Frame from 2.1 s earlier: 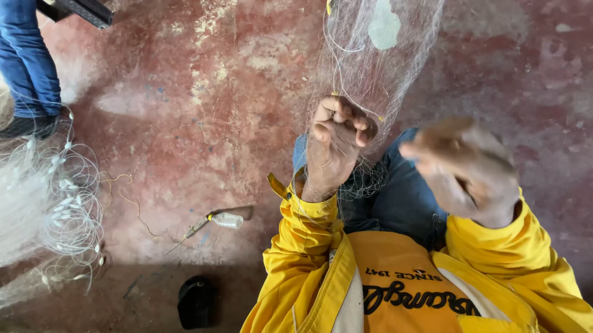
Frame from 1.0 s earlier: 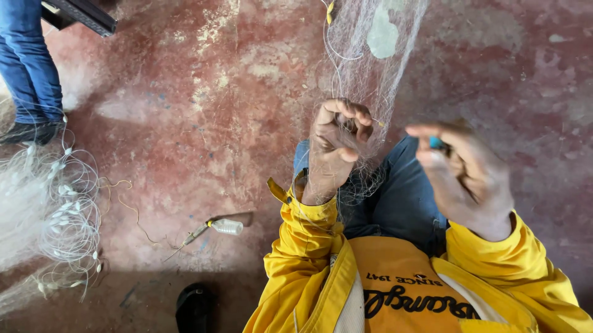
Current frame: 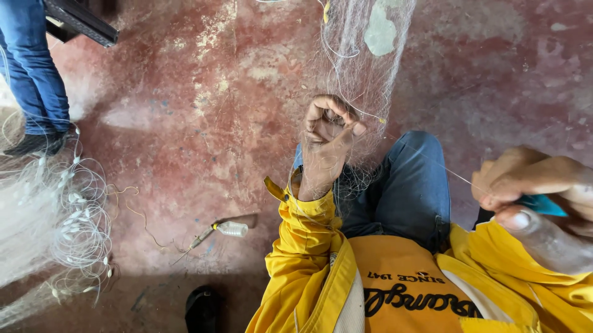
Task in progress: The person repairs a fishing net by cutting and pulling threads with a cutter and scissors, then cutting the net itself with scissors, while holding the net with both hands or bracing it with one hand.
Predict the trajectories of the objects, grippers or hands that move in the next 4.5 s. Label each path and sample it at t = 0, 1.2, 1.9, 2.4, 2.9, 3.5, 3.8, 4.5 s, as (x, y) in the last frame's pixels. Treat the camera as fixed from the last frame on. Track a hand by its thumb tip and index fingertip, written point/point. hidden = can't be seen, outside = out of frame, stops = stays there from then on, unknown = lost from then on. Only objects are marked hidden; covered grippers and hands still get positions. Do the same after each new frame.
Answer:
translucent fishing net with yellow floats: (361, 74) (340, 63) (357, 62) (345, 64) (349, 66) (331, 62) stops
teal netting needle: (540, 204) hidden hidden (432, 289) (407, 282) stops
left hand: (362, 127)/(342, 115) (290, 122)/(317, 92) (305, 123)/(329, 92) (314, 125)/(333, 100) (318, 126)/(337, 104) (314, 123)/(332, 96) (315, 124)/(332, 97) (321, 119)/(339, 96)
right hand: (511, 218)/(498, 198) outside/(428, 308) unknown

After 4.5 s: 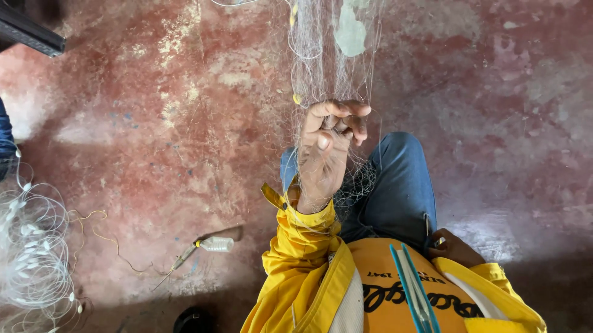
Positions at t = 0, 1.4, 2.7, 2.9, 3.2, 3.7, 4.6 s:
translucent fishing net with yellow floats: (332, 74) (367, 83) (293, 47) (290, 44) (277, 62) (260, 110) (275, 120)
blue-handled scissors: (427, 228) (436, 125) (430, 227) (429, 233) (430, 231) (428, 225) (423, 231)
left hand: (324, 138)/(339, 112) (375, 161)/(387, 137) (277, 105)/(301, 67) (258, 118)/(284, 84) (250, 142)/(285, 123) (209, 185)/(256, 164) (228, 187)/(254, 177)
right hand: (436, 256)/(439, 236) (443, 123)/(443, 115) (429, 245)/(429, 214) (428, 241)/(429, 209) (423, 245)/(427, 215) (421, 234)/(423, 207) (425, 222)/(424, 204)

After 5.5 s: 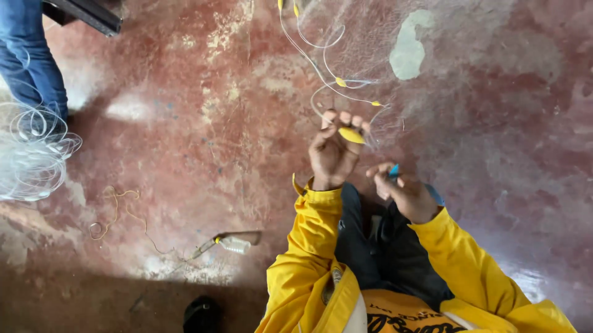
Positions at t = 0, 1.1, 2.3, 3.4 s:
translucent fishing net with yellow floats: (361, 79) (412, 175) (463, 263) (467, 216)
teal netting needle: (395, 173) (508, 227) (539, 318) (520, 307)
left hand: (334, 129)/(332, 118) (304, 190)/(305, 185) (325, 295)/(322, 296) (321, 265)/(318, 263)
right hand: (380, 178)/(372, 175) (514, 226)/(503, 214) (544, 319)/(542, 313) (529, 306)/(528, 304)

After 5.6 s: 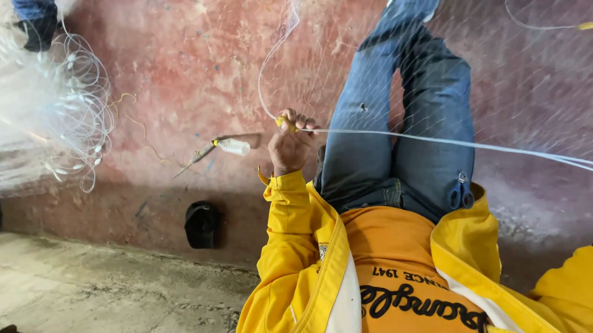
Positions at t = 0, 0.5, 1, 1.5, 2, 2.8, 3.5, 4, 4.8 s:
translucent fishing net with yellow floats: (435, 79) (475, 67) (459, 48) (508, 58) (520, 40) (538, 67) (522, 65) (473, 60) (461, 55)
teal netting needle: hidden hidden hidden (528, 166) (552, 167) (583, 179) outside outside outside
left hand: (282, 124)/(288, 120) (305, 121)/(308, 116) (332, 125)/(330, 118) (515, 165)/(519, 154) (508, 127)/(517, 120) (531, 146)/(545, 134) (281, 57)/(285, 56) (252, 80)/(258, 77) (254, 83)/(259, 83)

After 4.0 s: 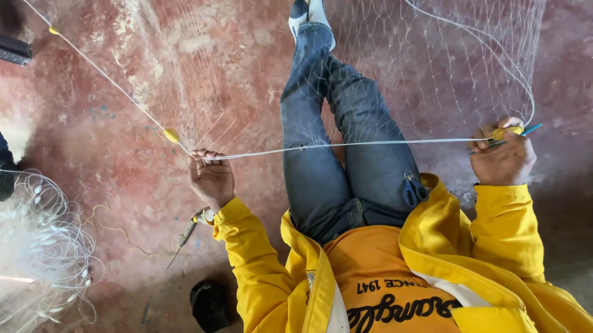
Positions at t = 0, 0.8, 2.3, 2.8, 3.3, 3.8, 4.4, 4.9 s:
translucent fishing net with yellow floats: (361, 79) (351, 77) (371, 77) (387, 88) (340, 88) (363, 82) (358, 78) (349, 87)
teal netting needle: (510, 138) (515, 135) (498, 132) (497, 135) (442, 141) (430, 142) (434, 137) (397, 153)
left hand: (192, 158)/(196, 153) (196, 159)/(200, 157) (299, 163)/(304, 171) (345, 171)/(351, 179) (371, 145)/(381, 151) (360, 139)/(369, 131) (309, 150)/(313, 141) (350, 156)/(357, 155)
right hand: (506, 135)/(504, 130) (517, 131)/(515, 126) (508, 121)/(504, 117) (505, 125)/(500, 120) (446, 136)/(418, 128) (413, 142)/(416, 138) (411, 135)/(415, 134) (390, 151)/(378, 150)

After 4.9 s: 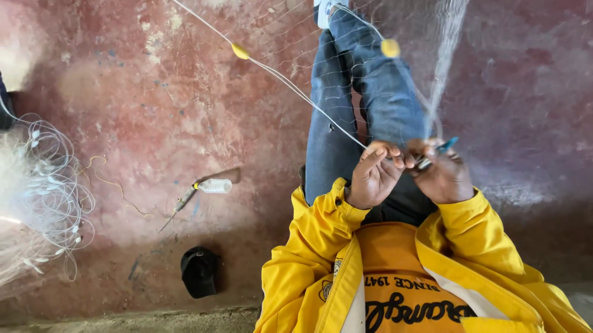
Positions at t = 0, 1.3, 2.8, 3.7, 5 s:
translucent fishing net with yellow floats: (398, 74) (309, 77) (313, 111) (317, 122) (314, 135)
teal netting needle: (435, 154) hidden hidden (380, 165) (424, 210)
blue-handled scissors: hidden (440, 189) (437, 161) (373, 156) (434, 184)
left hand: (383, 149)/(392, 149) (303, 146)/(306, 144) (319, 173)/(321, 173) (305, 183)/(303, 182) (297, 179)/(289, 190)
right hand: (428, 150)/(415, 147) (437, 203)/(443, 183) (428, 203)/(433, 161) (345, 171)/(355, 154) (387, 209)/(400, 185)

